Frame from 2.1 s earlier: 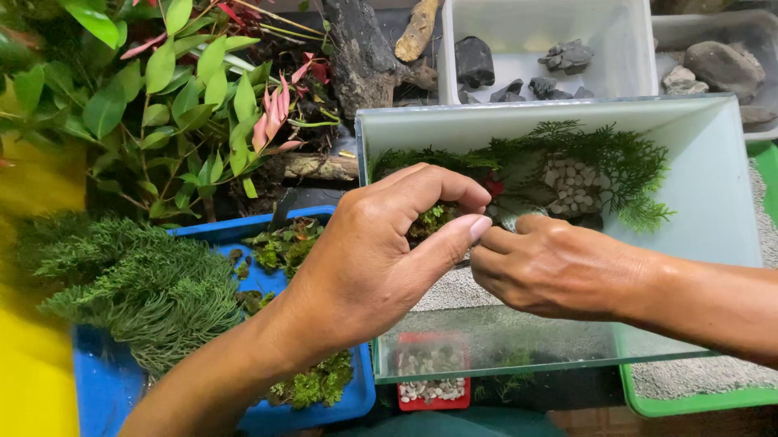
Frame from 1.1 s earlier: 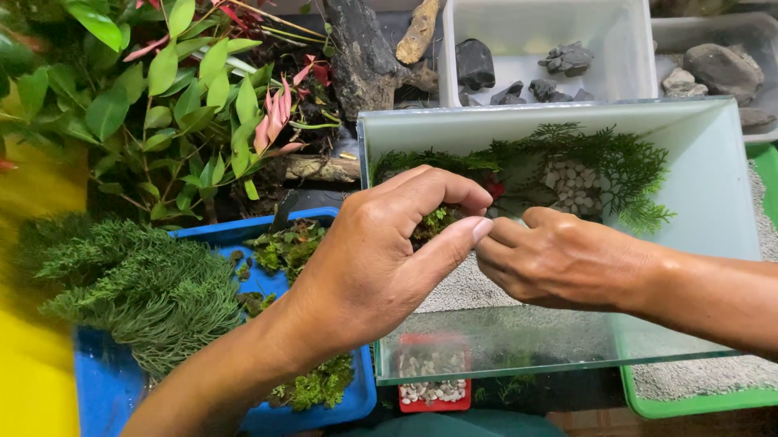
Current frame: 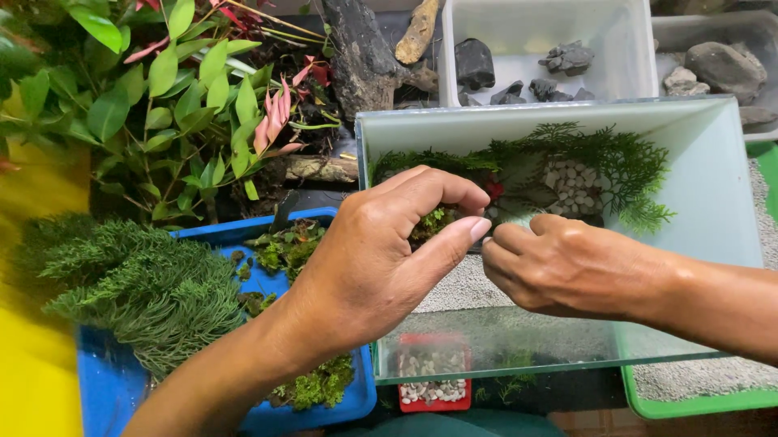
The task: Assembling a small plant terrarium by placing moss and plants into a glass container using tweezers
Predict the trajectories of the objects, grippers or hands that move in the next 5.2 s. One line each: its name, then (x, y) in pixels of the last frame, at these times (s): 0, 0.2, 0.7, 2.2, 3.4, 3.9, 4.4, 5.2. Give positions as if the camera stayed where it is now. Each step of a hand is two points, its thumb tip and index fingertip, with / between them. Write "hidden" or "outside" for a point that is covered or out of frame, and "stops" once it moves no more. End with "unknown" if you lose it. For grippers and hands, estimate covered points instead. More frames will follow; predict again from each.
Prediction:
right hand: (498, 252)/(520, 265) (499, 249)/(514, 260) (501, 257)/(521, 266) (506, 263)/(531, 277) (495, 263)/(506, 256) (496, 258)/(511, 259) (498, 257)/(514, 258) (502, 238)/(518, 246)

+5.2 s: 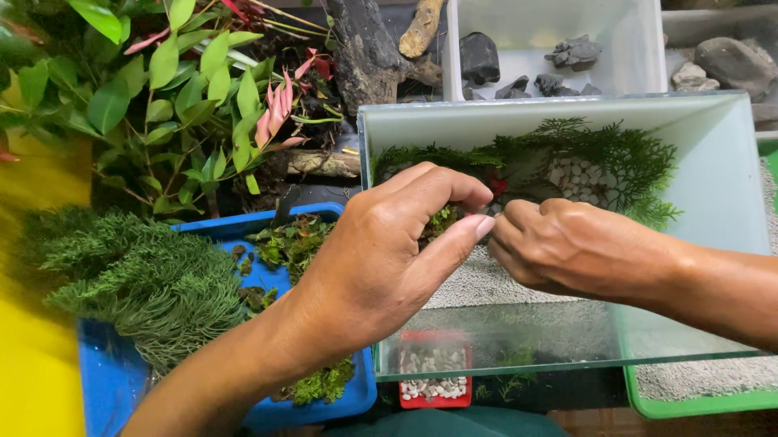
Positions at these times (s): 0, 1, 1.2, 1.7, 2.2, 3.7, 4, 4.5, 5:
metal tweezers: hidden hidden hidden hidden (496, 244) (477, 261) (480, 263) (468, 271) (474, 262)
moss clump with brown soil: (438, 223) hidden hidden hidden hidden (301, 301) (305, 304) (319, 322) (315, 319)
left hand: (485, 222)/(483, 207) (445, 293)/(458, 285) (453, 287)/(456, 275) (444, 284)/(443, 266) (436, 289)/(443, 287) (302, 259)/(324, 249) (299, 262)/(325, 250) (324, 284)/(343, 269) (320, 282)/(339, 268)
right hand: (506, 234)/(522, 242) (502, 235)/(518, 242) (500, 235)/(517, 241) (503, 235)/(518, 241) (523, 247)/(548, 255) (513, 265)/(534, 273) (519, 269)/(540, 275) (495, 280)/(520, 282) (512, 267)/(531, 277)

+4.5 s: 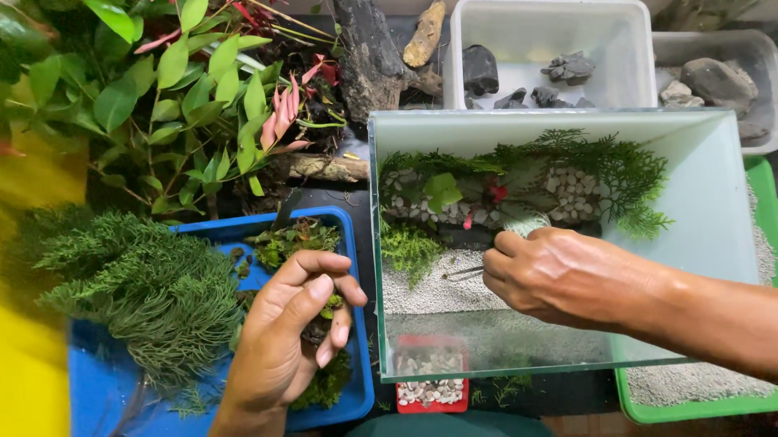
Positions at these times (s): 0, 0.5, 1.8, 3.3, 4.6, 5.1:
metal tweezers: (467, 272) (473, 263) (460, 267) (507, 250) (484, 186) (511, 172)
moss clump with brown soil: (321, 319) (317, 316) (321, 317) (278, 283) (377, 155) (394, 165)
left hand: (327, 282)/(345, 267) (323, 279)/(341, 266) (328, 280)/(346, 268) (245, 239)/(293, 234) (334, 103)/(403, 95) (381, 138)/(425, 110)
right hand: (493, 281)/(518, 283) (510, 269)/(528, 278) (496, 269)/(516, 281) (565, 260)/(570, 245) (582, 209)/(550, 185) (576, 182)/(577, 168)

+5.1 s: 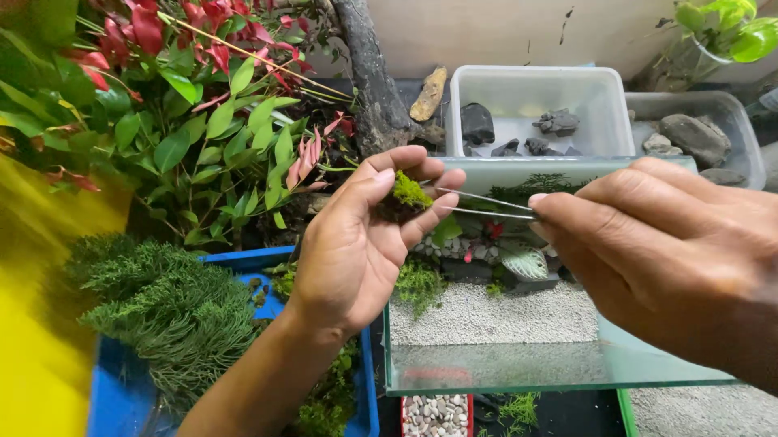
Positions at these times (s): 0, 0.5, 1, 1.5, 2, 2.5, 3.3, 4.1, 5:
metal tweezers: (489, 206) (505, 214) (505, 217) (514, 221) (531, 226) (647, 268) (607, 270) (596, 271) (596, 265)
moss clump with brown soil: (396, 202) (413, 210) (418, 213) (419, 210) (421, 207) (416, 202) (423, 206) stops
bright green moss tuft: (413, 192) (428, 203) (435, 209) (441, 209) (451, 209) (569, 244) (567, 268) stops
left hand: (386, 180)/(421, 158) (404, 189)/(441, 167) (415, 197)/(451, 176) (402, 167)/(458, 172) (398, 164)/(461, 168) (393, 170)/(445, 164) (406, 177)/(454, 166) stops
right hand: (540, 214)/(539, 203) (561, 220)/(559, 218) (555, 221)/(558, 217) (562, 226)/(563, 216) (580, 236)/(582, 222) (696, 302)/(696, 273) (644, 273)/(663, 300) (645, 280)/(649, 299) (640, 271)/(648, 292)

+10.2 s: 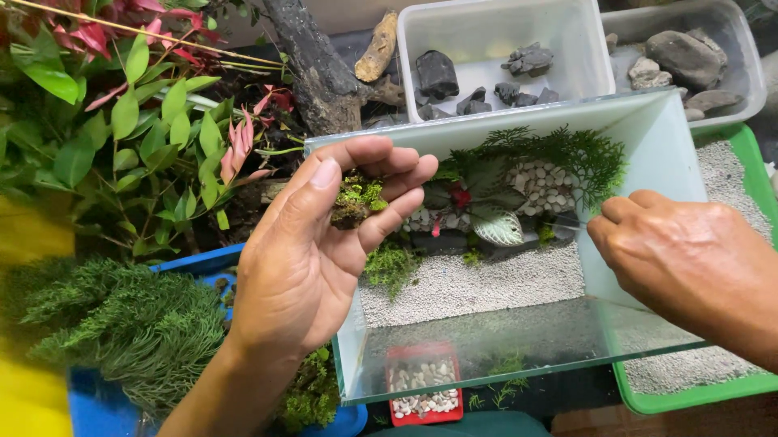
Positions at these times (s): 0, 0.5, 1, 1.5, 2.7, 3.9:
metal tweezers: (574, 226) (577, 227) (575, 250) (570, 244) (517, 246) (471, 265)
moss clump with brown soil: (356, 200) (357, 201) (356, 203) (356, 202) (397, 213) (391, 219)
left hand: (328, 169)/(388, 149) (328, 172)/(388, 149) (326, 173)/(387, 152) (328, 171)/(385, 151) (360, 167)/(430, 154) (367, 182)/(396, 142)
right hand: (622, 236)/(627, 253) (630, 236)/(632, 257) (626, 261)/(627, 278) (622, 252)/(617, 267) (595, 276)/(579, 239) outside/(525, 249)

